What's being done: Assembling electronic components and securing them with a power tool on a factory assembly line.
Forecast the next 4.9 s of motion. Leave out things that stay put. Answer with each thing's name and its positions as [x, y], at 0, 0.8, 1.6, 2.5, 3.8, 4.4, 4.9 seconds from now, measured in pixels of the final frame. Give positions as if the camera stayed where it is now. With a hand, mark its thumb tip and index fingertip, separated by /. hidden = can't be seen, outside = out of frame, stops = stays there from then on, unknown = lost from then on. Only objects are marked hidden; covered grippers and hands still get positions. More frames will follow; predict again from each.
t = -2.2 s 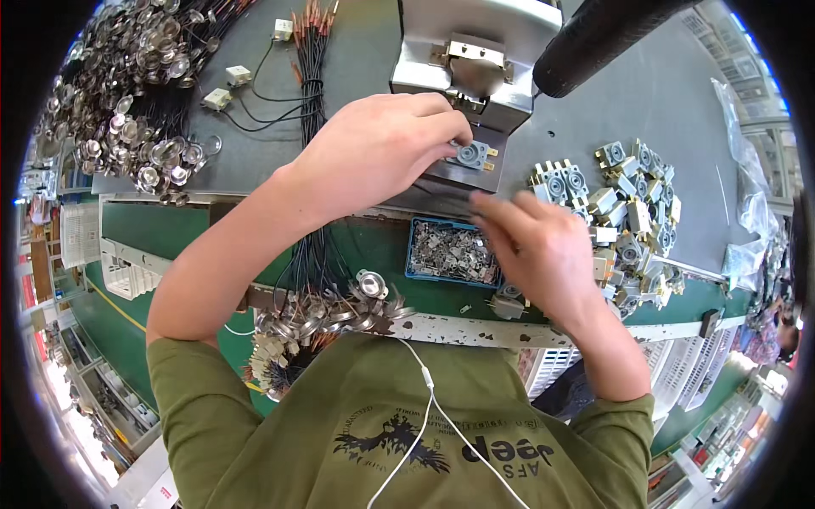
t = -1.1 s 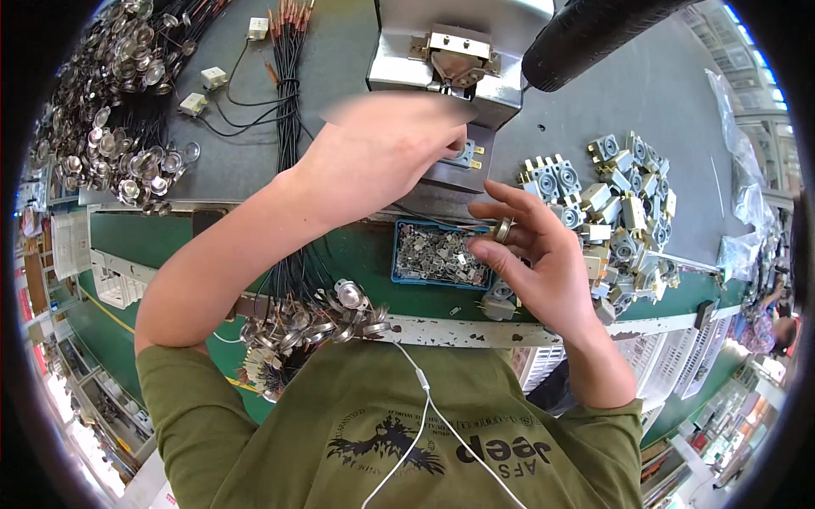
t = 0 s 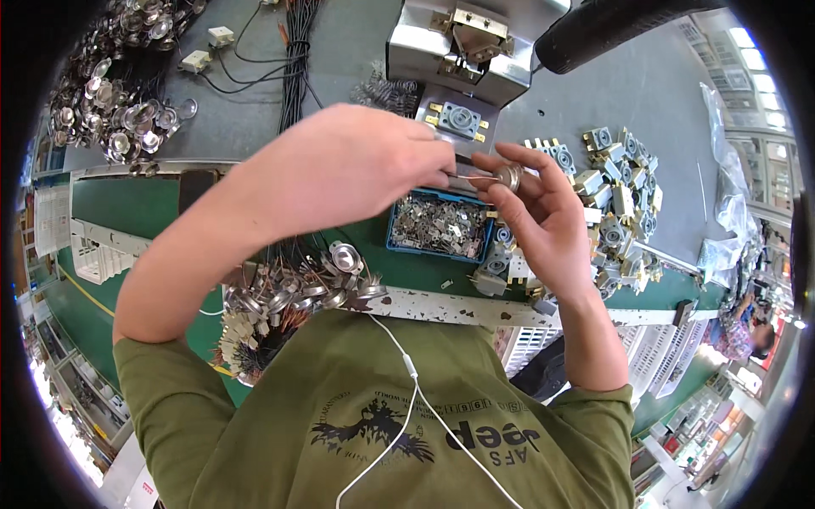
black electric screwdriver: [611, 20] [611, 20] [611, 20] [611, 20] [629, 23] [646, 27] [640, 6]
metal sensor disc with black capillary lead: [509, 177] [488, 172] [466, 182] [448, 199] [460, 125] stops
left hand: [425, 188]/[419, 173] [396, 166]/[408, 151] [395, 174]/[394, 168] [412, 206]/[399, 173] [439, 136]/[461, 116] [442, 136]/[455, 117] [443, 137]/[463, 117]
right hand: [490, 194]/[492, 153] [502, 167]/[470, 140] [465, 184]/[446, 173] [465, 211]/[449, 166] unknown

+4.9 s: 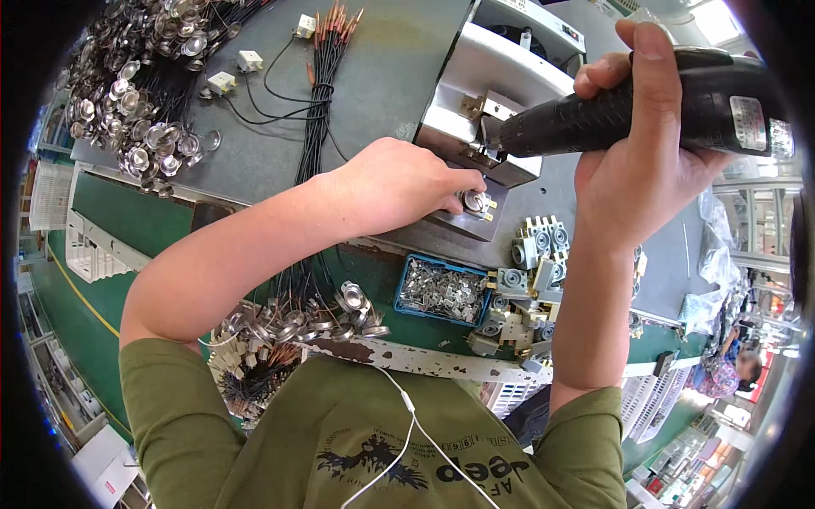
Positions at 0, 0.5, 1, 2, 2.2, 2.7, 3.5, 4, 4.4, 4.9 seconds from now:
black electric screwdriver: [649, 109] [635, 107] [645, 110] [598, 64] [579, 62] [635, 83] [635, 148] [628, 149] [623, 153] [618, 145]
right hand: [649, 41]/[684, 50] [613, 12]/[632, 31] [620, 16]/[624, 20] outside [626, 2]/outside [659, 44]/[721, 44] [600, 96]/[611, 97] [573, 99]/[594, 103] [557, 110]/[576, 110] [539, 115]/[559, 104]

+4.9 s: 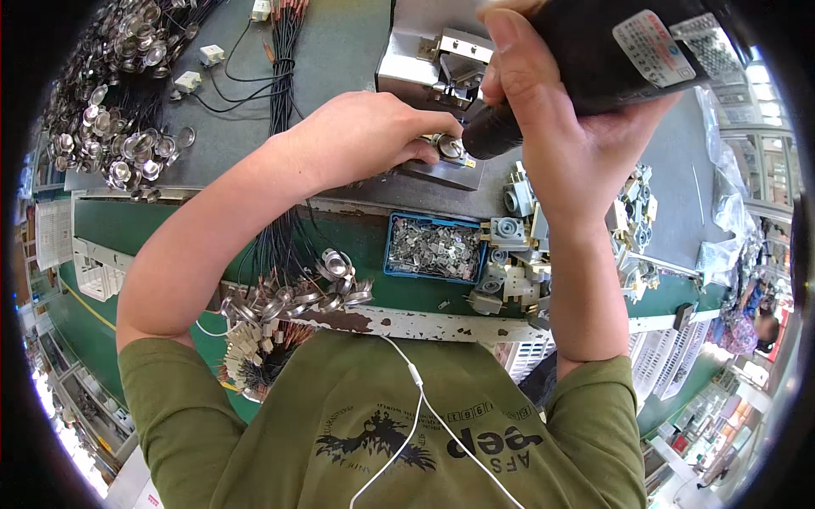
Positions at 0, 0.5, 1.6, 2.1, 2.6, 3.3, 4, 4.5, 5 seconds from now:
black electric screwdriver: [599, 64] [621, 121] [639, 36] [610, 4] [593, 4] [584, 37] [533, 17] [536, 35] [553, 37]
left hand: [431, 158]/[448, 135] [426, 165]/[446, 138] [450, 268]/[449, 245] [442, 267]/[440, 245] [417, 153]/[407, 143] [416, 161]/[421, 151] [421, 156]/[414, 128] stops
right hand: [490, 35]/[511, 18] [564, 24]/outside unknown

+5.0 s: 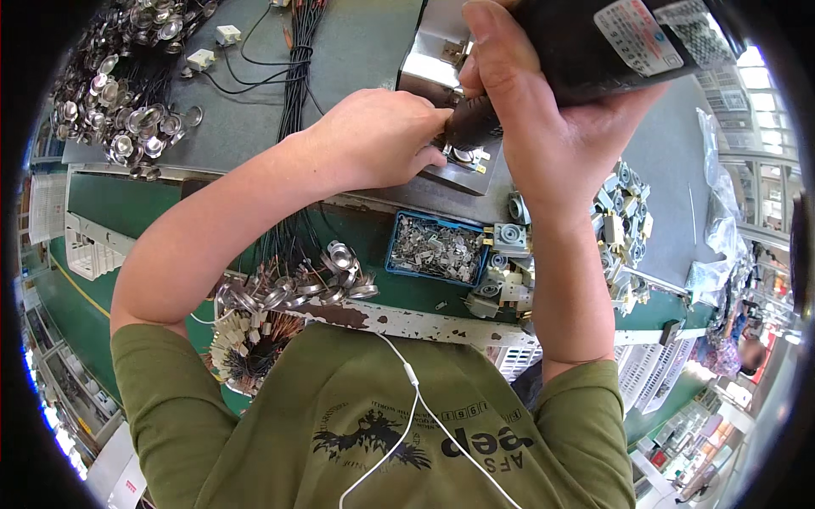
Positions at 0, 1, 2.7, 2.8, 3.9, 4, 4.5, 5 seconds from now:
black electric screwdriver: [579, 57] [650, 53] stops
grey thermostat switch body with brass tabs: [465, 158] [425, 72] [188, 82] stops
metal sensor disc with black capillary lead: [462, 154] [426, 69] hidden hidden hidden hidden hidden hidden
small coil spring: hidden hidden hidden hidden [398, 119] [399, 116] [392, 146] [386, 174]
left hand: [434, 158]/[431, 132] [380, 101]/[394, 56] [356, 139]/[363, 119] [356, 138]/[364, 119] [374, 128]/[383, 104] [374, 129]/[387, 94] [364, 142]/[393, 139] [368, 188]/[367, 172]
right hand: [454, 37]/[486, 11] [622, 154]/[670, 141] [477, 171]/[468, 133] [477, 169]/[468, 133] [411, 126]/[409, 105] [415, 113]/[412, 102] [399, 93]/[404, 162] [390, 184]/[387, 159]

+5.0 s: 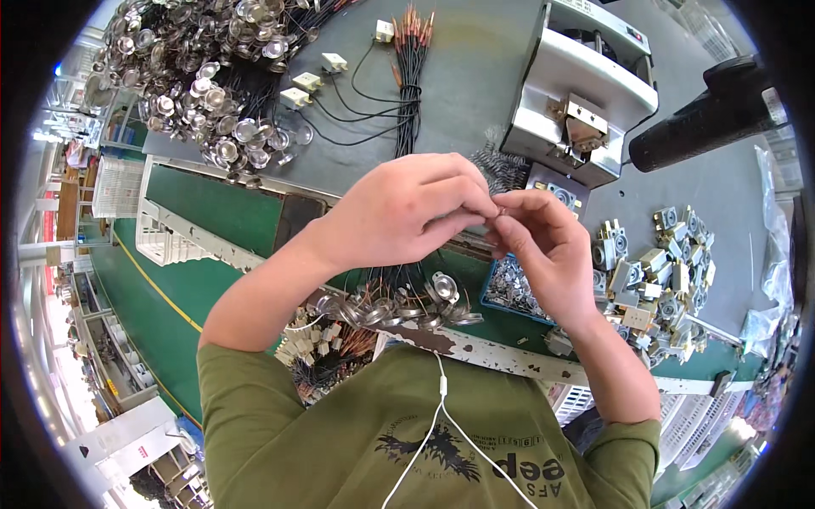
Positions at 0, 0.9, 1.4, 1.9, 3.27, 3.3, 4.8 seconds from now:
metal sensor disc with black capillary lead: hidden hidden [535, 271] [592, 242] [587, 255] [588, 255] [560, 245]
left hand: [477, 225]/[480, 211] [392, 224]/[404, 217] [412, 231]/[409, 224] [488, 197]/[495, 179] [522, 245]/[534, 234] [520, 245]/[531, 235] [488, 229]/[523, 224]
right hand: [496, 223]/[493, 200] [486, 255]/[491, 246] [519, 289]/[510, 265] [572, 238]/[581, 224] [572, 266]/[576, 238] [571, 265]/[575, 238] [569, 249]/[561, 235]

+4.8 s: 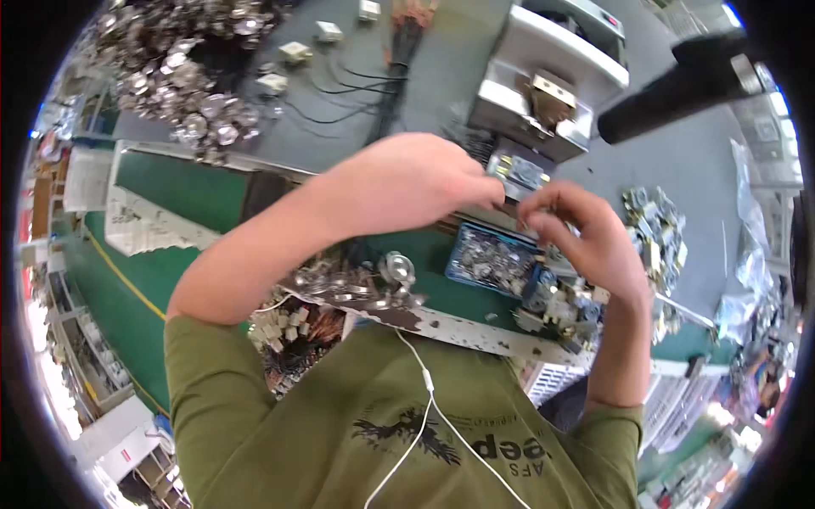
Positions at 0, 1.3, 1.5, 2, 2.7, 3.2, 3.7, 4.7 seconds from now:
black electric screwdriver: [688, 87] [688, 87] [688, 87] [699, 126] [683, 84] [651, 59] [675, 133] [661, 138]
metal sensor disc with black capillary lead: [526, 219] [528, 188] [526, 172] stops
left hand: [453, 203]/[489, 197] [503, 206]/[524, 174] [518, 183]/[527, 163] [508, 182]/[526, 166] [505, 183]/[526, 168] [505, 183]/[528, 169] [508, 184]/[523, 166] [505, 184]/[519, 165]
right hand: [535, 223]/[527, 209] [558, 209]/[573, 162] [684, 192]/[716, 146] [673, 31]/[688, 35] [674, 20]/[701, 29] outside [658, 70]/[661, 68] [614, 80]/[627, 82]

